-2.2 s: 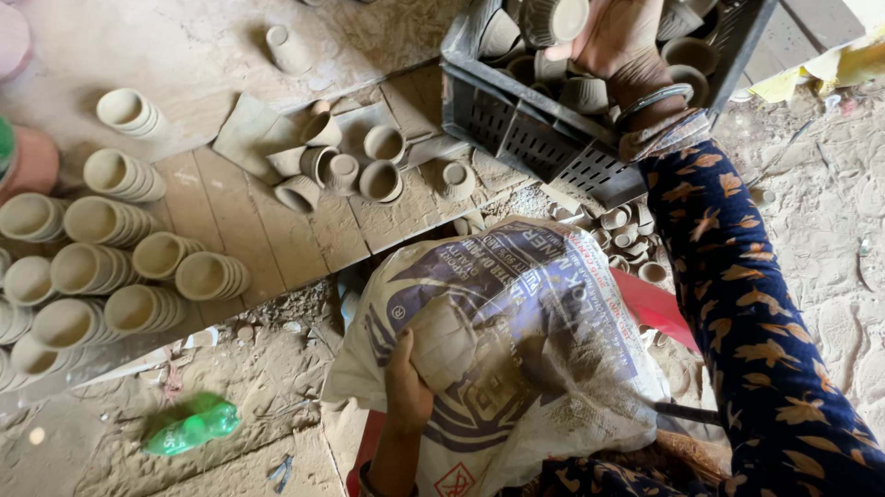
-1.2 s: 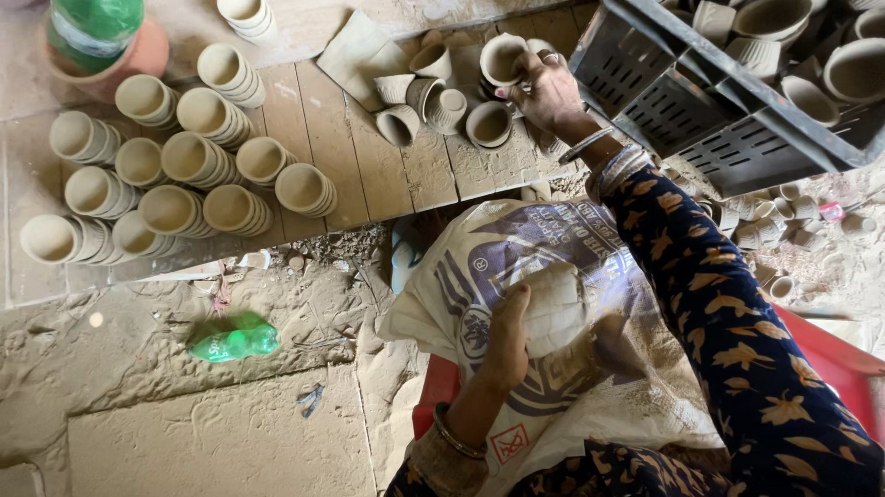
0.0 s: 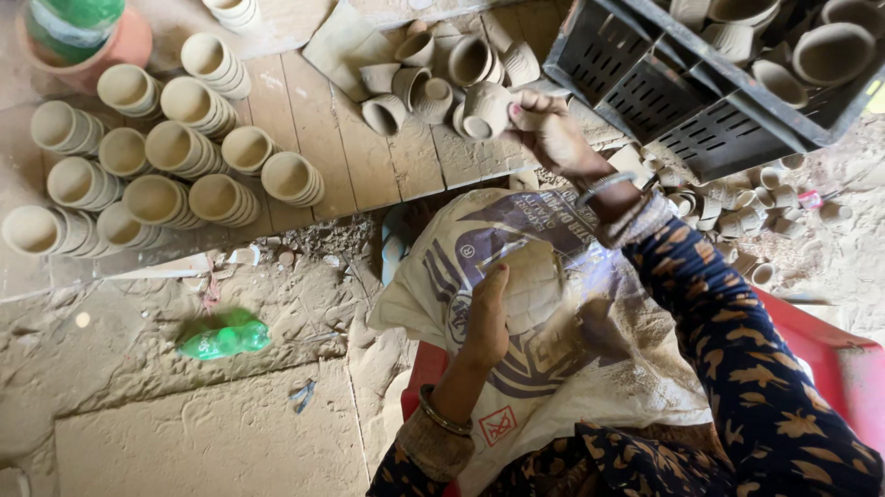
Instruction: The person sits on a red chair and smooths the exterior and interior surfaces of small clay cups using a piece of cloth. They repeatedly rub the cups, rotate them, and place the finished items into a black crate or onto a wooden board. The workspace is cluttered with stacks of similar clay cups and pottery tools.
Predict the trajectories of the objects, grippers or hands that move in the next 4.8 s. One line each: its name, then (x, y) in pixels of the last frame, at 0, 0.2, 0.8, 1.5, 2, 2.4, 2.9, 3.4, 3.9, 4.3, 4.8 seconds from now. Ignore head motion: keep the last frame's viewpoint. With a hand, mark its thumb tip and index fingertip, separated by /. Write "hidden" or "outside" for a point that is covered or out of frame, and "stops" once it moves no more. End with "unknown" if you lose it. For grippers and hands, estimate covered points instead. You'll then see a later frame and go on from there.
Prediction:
small ribbed clay cup: (485, 110) (522, 137) (652, 236) (759, 334) (759, 352) (716, 347) (741, 340) (709, 332) (681, 325) (662, 320) (665, 335)
beige smoothing cloth: (530, 284) (520, 281) (521, 278) (684, 293) (649, 326) (674, 350) (803, 405) (785, 432) (716, 320) (654, 326) (646, 319)
left hand: (499, 270)/(519, 272) (487, 264)/(514, 254) (489, 262)/(509, 247) (650, 306)/(678, 280) (630, 364)/(637, 322) (672, 396)/(665, 338) (769, 420)/(814, 391) (788, 424)/(836, 395) (733, 335)/(703, 280) (654, 319)/(658, 265) (636, 326)/(643, 280)
right hand: (511, 104)/(504, 95) (558, 126)/(524, 117) (702, 220)/(685, 216) (706, 366)/(788, 303) (747, 381)/(801, 324) (707, 373)/(766, 324) (769, 361)/(708, 308) (723, 348)/(680, 322) (699, 348)/(666, 333) (715, 301)/(658, 286) (694, 340)/(681, 332)

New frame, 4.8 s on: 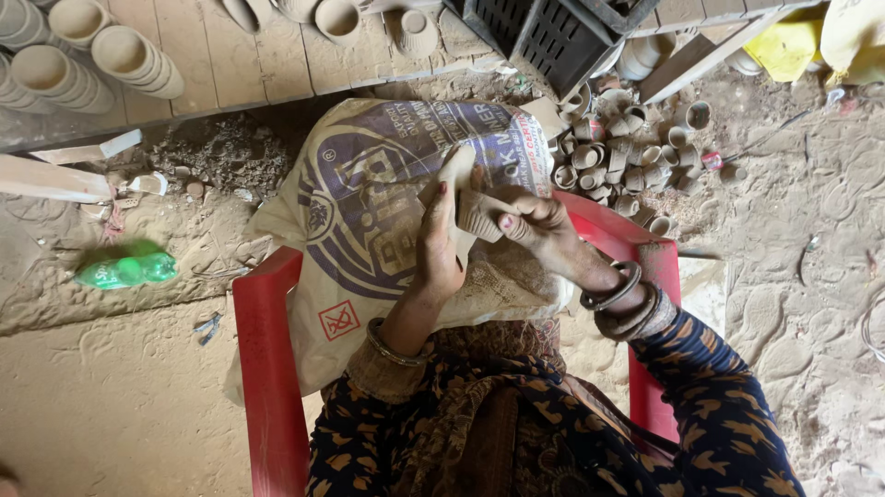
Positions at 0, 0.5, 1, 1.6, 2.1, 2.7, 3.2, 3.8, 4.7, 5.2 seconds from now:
small ribbed clay cup: (484, 215) (490, 199) (492, 202) (494, 206) (487, 210) (513, 215) (509, 205) (492, 221) (501, 212) (497, 199)
beige smoothing cloth: (458, 193) (438, 174) (514, 224) (473, 173) (450, 212) (500, 225) (495, 214) (460, 226) (468, 192) (440, 191)
left hand: (438, 192)/(462, 161) (441, 201)/(442, 152) (520, 200)/(498, 150) (477, 180)/(486, 154) (424, 187)/(472, 173) (494, 230)/(487, 190) (490, 217)/(484, 183) (440, 197)/(478, 198) (493, 194)/(491, 164) (452, 212)/(478, 173)
right hand: (506, 219)/(501, 215) (499, 233)/(489, 213) (501, 216)/(495, 203) (495, 236)/(490, 227) (512, 237)/(501, 223) (507, 238)/(496, 217) (505, 232)/(490, 214) (508, 250)/(497, 232) (506, 238)/(485, 228) (515, 227)/(507, 207)

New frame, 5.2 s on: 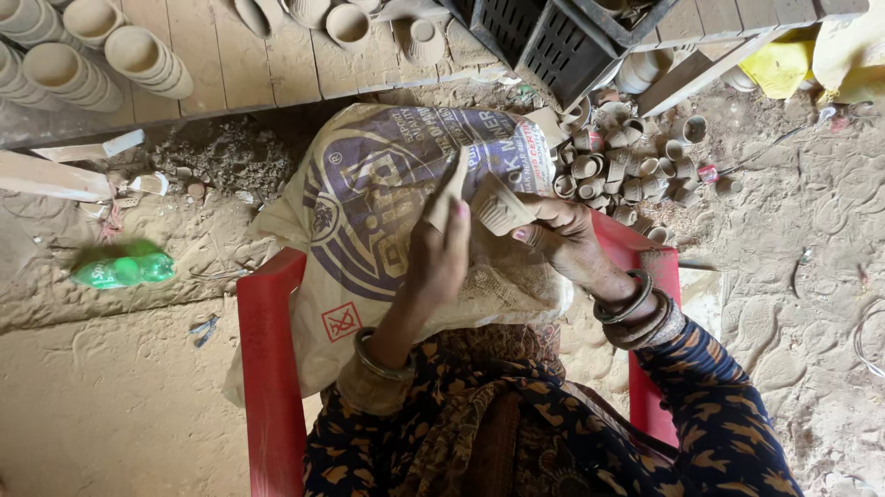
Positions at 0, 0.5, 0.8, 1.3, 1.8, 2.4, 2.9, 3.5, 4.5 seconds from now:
small ribbed clay cup: (502, 206) (499, 217) (497, 224) (528, 222) (486, 236) (511, 221) (489, 253) (490, 226) hidden
beige smoothing cloth: (449, 193) (514, 235) (476, 224) (516, 237) (478, 207) (492, 216) (464, 224) (477, 244) (537, 266)
left hand: (461, 213)/(486, 178) (508, 224)/(473, 168) (446, 200)/(499, 204) (514, 223)/(497, 166) (477, 211)/(508, 219) (492, 215)/(485, 170) (452, 204)/(478, 197) (455, 200)/(489, 192) (551, 256)/(554, 199)
right hand: (518, 233)/(511, 214) (509, 236)/(499, 218) (502, 264)/(493, 239) (514, 240)/(505, 224) (493, 265)/(481, 257) (517, 246)/(534, 215) (509, 271)/(499, 257) (526, 229)/(504, 197) (531, 260)/(512, 252)

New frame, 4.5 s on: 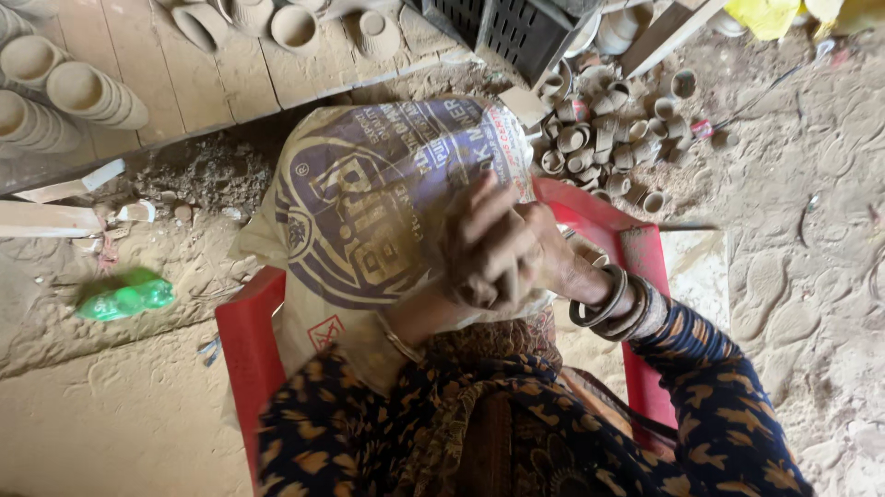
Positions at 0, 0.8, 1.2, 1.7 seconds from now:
beige smoothing cloth: (509, 255) (502, 251) (495, 218) (487, 184)
left hand: (523, 243)/(519, 183) (509, 224)/(517, 177) (542, 248)/(558, 196) (477, 162)/(498, 140)
right hand: (510, 246)/(491, 238) (480, 222)/(458, 220) (523, 215)/(498, 212) (488, 226)/(490, 196)

